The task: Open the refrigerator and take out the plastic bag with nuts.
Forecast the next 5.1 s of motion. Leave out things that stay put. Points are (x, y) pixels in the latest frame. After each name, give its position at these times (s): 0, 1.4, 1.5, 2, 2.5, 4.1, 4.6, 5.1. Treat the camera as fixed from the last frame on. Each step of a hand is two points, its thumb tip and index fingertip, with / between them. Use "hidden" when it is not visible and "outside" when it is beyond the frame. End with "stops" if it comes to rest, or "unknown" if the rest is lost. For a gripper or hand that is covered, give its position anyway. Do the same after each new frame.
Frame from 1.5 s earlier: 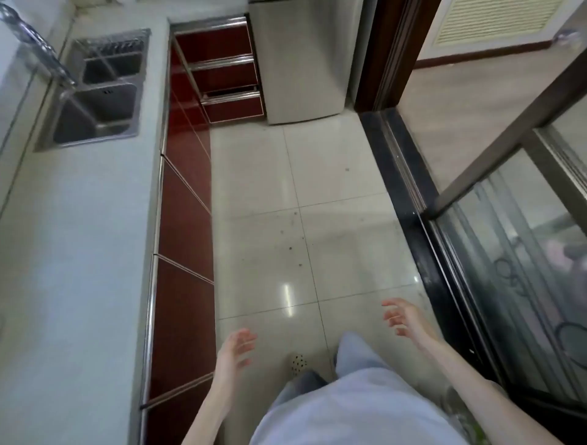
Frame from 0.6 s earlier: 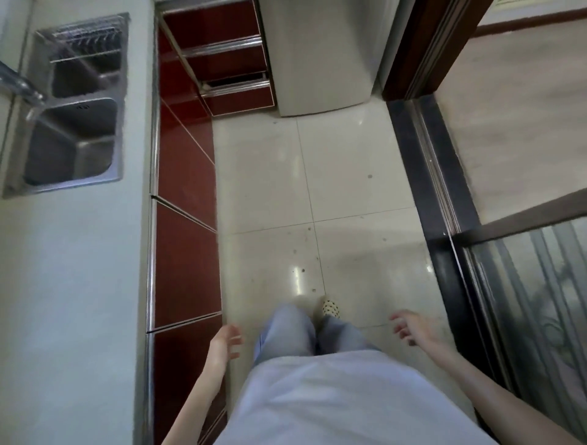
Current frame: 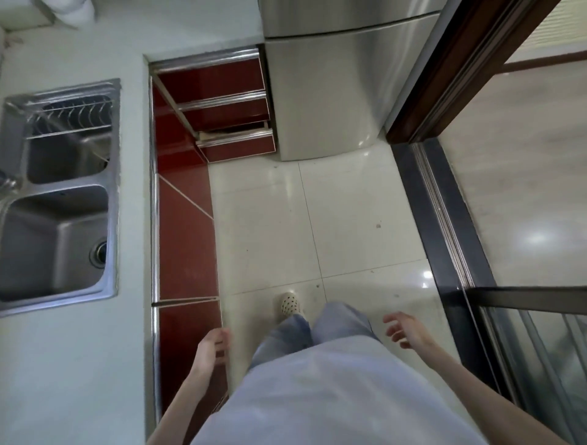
stainless steel upper refrigerator door: (349, 14) (349, 14) (349, 14) outside outside outside outside outside
left hand: (221, 336)/(233, 334) (231, 27)/(239, 31) outside outside outside (404, 64)/(413, 51) (498, 82)/(525, 55) (452, 66)/(463, 56)
right hand: (395, 319)/(386, 326) outside outside outside outside (429, 58)/(422, 49) (529, 89)/(540, 73) (548, 75)/(558, 76)

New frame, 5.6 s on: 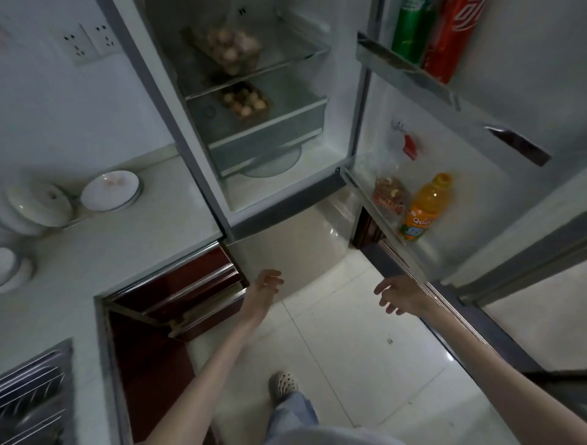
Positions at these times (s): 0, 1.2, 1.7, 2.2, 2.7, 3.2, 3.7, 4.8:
stainless steel upper refrigerator door: (472, 138) (472, 138) (472, 138) (472, 138) (472, 138) (472, 138) (468, 129) (280, 107)
clear plastic bag of nuts with red print: (395, 180) (382, 176) (260, 189) (296, 268) (391, 307) (507, 322) (498, 329) (243, 242)
left hand: (274, 284)/(282, 277) (228, 280)/(233, 278) (202, 317)/(207, 310) (227, 333)/(234, 327) (351, 304)/(360, 299) (537, 296)/(572, 288) (571, 279)/outside (200, 192)/(190, 180)
right hand: (388, 295)/(377, 298) (388, 151)/(388, 149) (286, 165)/(282, 166) (307, 253)/(304, 259) (425, 294)/(415, 290) (542, 293)/(533, 287) (535, 308)/(518, 305) (247, 214)/(241, 222)

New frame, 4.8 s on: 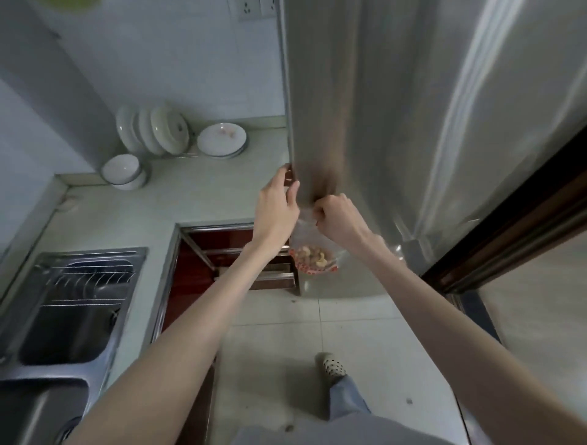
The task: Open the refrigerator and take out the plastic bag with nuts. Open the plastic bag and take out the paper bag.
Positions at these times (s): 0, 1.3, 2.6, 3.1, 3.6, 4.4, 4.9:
stainless steel upper refrigerator door: (413, 119) (326, 226) hidden hidden hidden hidden hidden
clear plastic bag of nuts with red print: (313, 246) (261, 356) outside outside outside hidden hidden
left hand: (295, 183)/(291, 167) outside outside unknown
right hand: (329, 220)/(319, 226) (263, 342)/(268, 338) outside outside outside unknown

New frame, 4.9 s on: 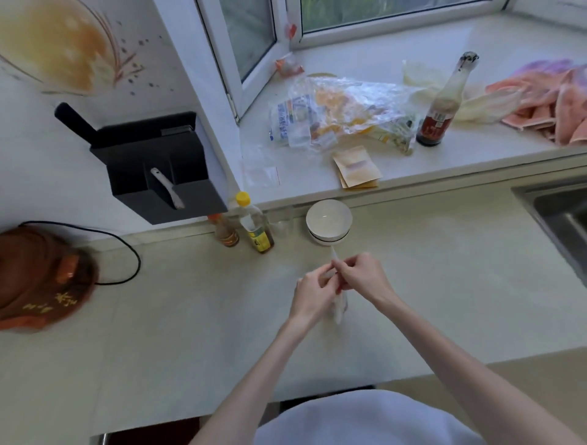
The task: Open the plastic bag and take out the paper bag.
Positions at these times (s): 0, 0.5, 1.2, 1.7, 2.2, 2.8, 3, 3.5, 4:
clear plastic bag of nuts with red print: (337, 294) (320, 300) (332, 282) (335, 282) (338, 283) (341, 291) stops
left hand: (340, 274)/(345, 263) (322, 291)/(325, 277) (305, 274)/(309, 271) (311, 272)/(311, 256) (315, 273)/(311, 261) (327, 277)/(318, 272) (326, 261)/(315, 265) (306, 224)/(308, 232) (312, 219)/(313, 222)
right hand: (335, 260)/(335, 278) (328, 290)/(319, 294) (362, 266)/(367, 278) (365, 262)/(374, 266) (370, 263)/(381, 270) (366, 278)/(378, 286) (353, 256)/(375, 277) (373, 202)/(370, 207) (373, 168)/(380, 172)

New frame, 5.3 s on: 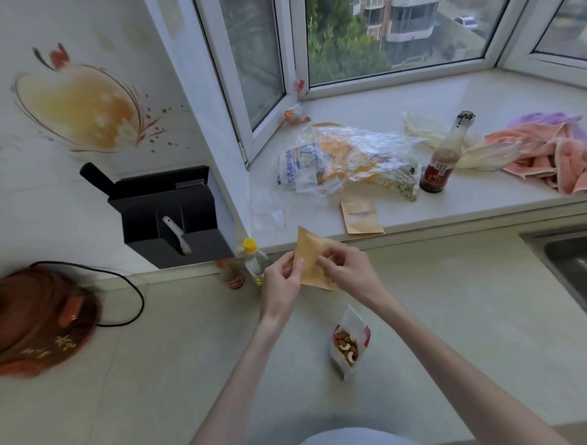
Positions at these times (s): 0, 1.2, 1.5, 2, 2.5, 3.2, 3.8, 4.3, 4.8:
small brown paper bag: (318, 260) (350, 236) (355, 241) (357, 245) (352, 258) (344, 248) (364, 246) (343, 262) (318, 283)
left hand: (303, 257)/(311, 250) (338, 224)/(356, 228) (350, 237)/(360, 240) (352, 235)/(360, 248) (341, 239)/(344, 259) (341, 236)/(350, 249) (347, 242)/(342, 228) (343, 257)/(338, 218) (318, 290)/(321, 241)
right hand: (317, 258)/(318, 265) (346, 222)/(344, 242) (351, 232)/(355, 249) (354, 228)/(357, 249) (346, 234)/(345, 256) (343, 233)/(348, 251) (346, 244)/(352, 264) (349, 256)/(363, 277) (321, 284)/(330, 295)

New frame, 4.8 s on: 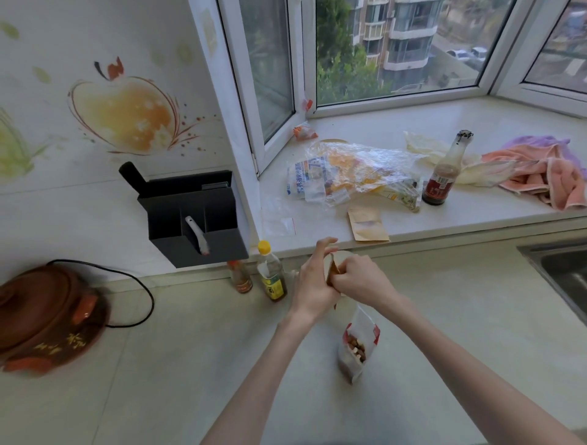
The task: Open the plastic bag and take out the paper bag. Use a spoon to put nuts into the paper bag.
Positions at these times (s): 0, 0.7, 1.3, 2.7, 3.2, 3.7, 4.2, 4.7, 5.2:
small brown paper bag: (334, 278) (314, 301) (253, 305) (163, 325) (171, 328) (188, 324) (242, 320) (307, 323) (327, 344)
white spoon: (197, 235) (197, 235) (197, 235) (198, 239) (196, 242) (195, 230) (269, 238) (376, 314) (367, 324)
left hand: (334, 285)/(337, 239) (320, 321)/(319, 276) (259, 311)/(254, 287) (180, 325)/(167, 313) (187, 331)/(175, 318) (203, 330)/(193, 314) (252, 328)/(247, 308) (315, 335)/(315, 309) (336, 358)/(336, 335)
right hand: (336, 280)/(345, 290) (328, 303)/(323, 311) (272, 299)/(270, 314) (190, 226)/(187, 235) (191, 233)/(191, 235) (199, 216)/(201, 220) (282, 224)/(283, 230) (405, 311)/(400, 312) (394, 317)/(398, 321)

